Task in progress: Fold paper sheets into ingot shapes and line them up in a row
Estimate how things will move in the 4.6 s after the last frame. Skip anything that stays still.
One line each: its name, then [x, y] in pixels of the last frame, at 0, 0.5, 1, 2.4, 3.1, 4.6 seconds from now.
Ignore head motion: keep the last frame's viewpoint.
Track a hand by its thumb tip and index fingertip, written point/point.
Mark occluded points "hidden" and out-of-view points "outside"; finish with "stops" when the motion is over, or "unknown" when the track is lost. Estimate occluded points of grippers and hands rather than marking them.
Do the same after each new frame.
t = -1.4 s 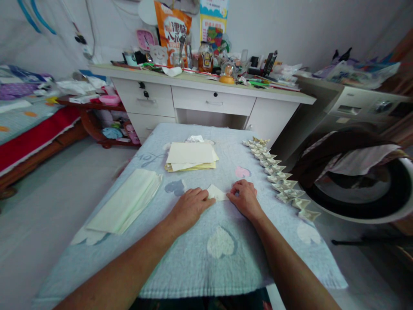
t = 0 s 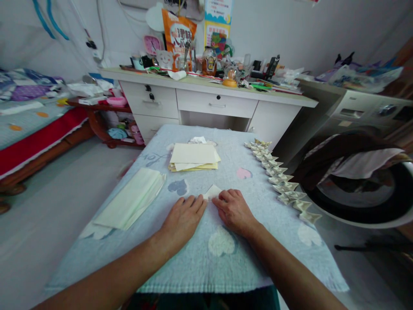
left hand: [196, 212]/[206, 205] [191, 202]/[197, 201] [197, 212]/[202, 207] [216, 202]/[217, 195] [216, 199]/[214, 198] [218, 206]/[222, 204]
right hand: [218, 207]/[213, 204] [208, 222]/[207, 201] [215, 222]/[215, 200] [230, 197]/[229, 193] stops

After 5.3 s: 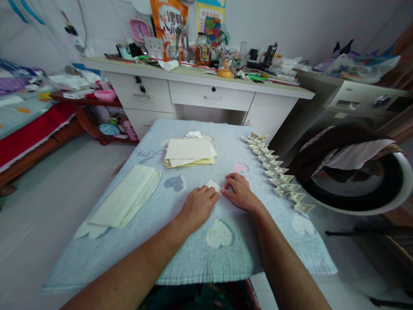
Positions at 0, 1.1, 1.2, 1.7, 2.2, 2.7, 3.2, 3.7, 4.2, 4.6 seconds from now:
left hand: [214, 201]/[219, 198] [212, 198]/[217, 197] [213, 198]/[217, 196] [211, 196]/[214, 192] [211, 192]/[210, 194] [207, 190]/[206, 194] [206, 189]/[206, 193] [213, 190]/[206, 178] [206, 185]/[203, 177] [204, 186]/[205, 178]
right hand: [223, 191]/[225, 190] [235, 184]/[234, 180] [233, 184]/[231, 181] [220, 197]/[217, 189] [217, 189]/[214, 190] [212, 189]/[213, 192] [214, 188]/[214, 189] [218, 186]/[213, 187] [212, 191]/[207, 187] [215, 191]/[209, 183]

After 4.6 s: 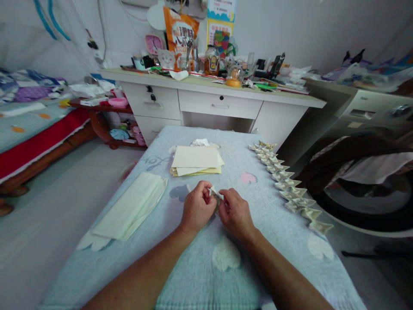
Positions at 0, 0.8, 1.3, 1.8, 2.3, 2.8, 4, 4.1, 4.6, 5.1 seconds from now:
cream paper sheet being folded: [216, 195] [220, 207] [220, 212] [218, 215] stops
left hand: [211, 197]/[212, 189] [215, 195]/[215, 196] [217, 198]/[219, 199] [214, 198]/[219, 196] [217, 200]/[221, 197] [217, 205]/[220, 205] [215, 199]/[214, 201] stops
right hand: [223, 203]/[217, 195] [225, 200]/[220, 194] [225, 200]/[220, 196] [224, 201]/[221, 192] [224, 197]/[225, 189] [224, 198]/[225, 193] [219, 206]/[220, 206] stops

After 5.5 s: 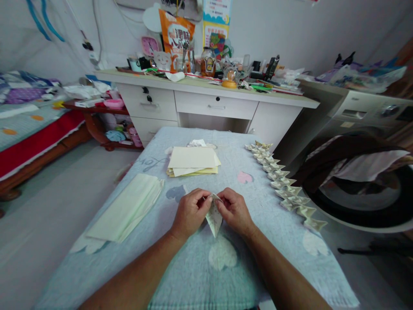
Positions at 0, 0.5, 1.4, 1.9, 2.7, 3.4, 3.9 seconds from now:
cream paper sheet being folded: [214, 215] [212, 208] [212, 202] [215, 202] stops
left hand: [211, 199]/[214, 199] [209, 197]/[215, 196] [207, 193]/[209, 188] [212, 209]/[216, 206] [214, 206]/[214, 203] [215, 203]/[215, 201] [213, 200]/[213, 202]
right hand: [217, 201]/[215, 203] [220, 201]/[214, 189] [222, 211]/[218, 209] [222, 207]/[220, 205] [218, 204]/[218, 205] [218, 207]/[217, 196] [218, 205]/[219, 204]

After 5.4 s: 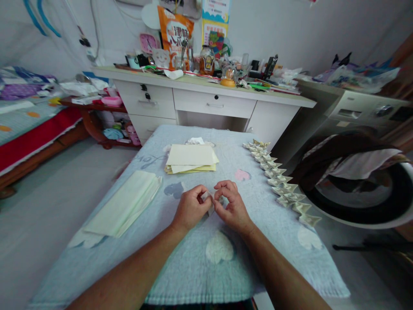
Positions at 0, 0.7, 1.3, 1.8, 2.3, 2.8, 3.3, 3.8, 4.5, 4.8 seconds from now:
cream paper sheet being folded: [211, 204] [212, 201] [216, 200] [221, 195] [218, 206] [217, 207] [215, 207] [214, 203] stops
left hand: [210, 199]/[209, 200] [211, 204]/[214, 192] [211, 202]/[212, 202] [210, 208]/[220, 205] [214, 204]/[215, 189] [210, 200]/[215, 189] [206, 200]/[211, 196] [209, 196]/[213, 193] [212, 197]/[210, 189] [215, 199]/[213, 193]
right hand: [215, 202]/[214, 202] [213, 199]/[214, 199] [221, 197]/[218, 193] [221, 193]/[219, 189] [221, 195]/[214, 193] [219, 200]/[219, 198] [219, 200]/[218, 199] [221, 200]/[219, 197] [217, 195]/[219, 191] [219, 193]/[221, 196]

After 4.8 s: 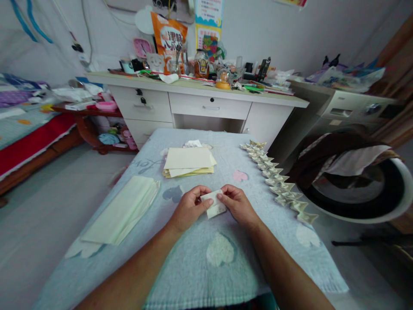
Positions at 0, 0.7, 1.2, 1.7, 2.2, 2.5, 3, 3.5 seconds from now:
cream paper sheet being folded: [214, 203] [212, 202] [212, 199] [210, 194] [210, 195] [210, 196] [211, 197] [212, 202]
left hand: [213, 202]/[211, 195] [211, 206]/[209, 203] [212, 203]/[210, 200] [211, 199]/[207, 192] [210, 199]/[206, 189] [209, 199]/[204, 185] [207, 199]/[207, 191] [208, 207]/[214, 200]
right hand: [218, 196]/[220, 198] [219, 194]/[220, 199] [222, 190]/[220, 193] [215, 197]/[219, 201] [215, 194]/[220, 201] [216, 194]/[218, 188] [217, 195]/[217, 190] [218, 198]/[217, 194]

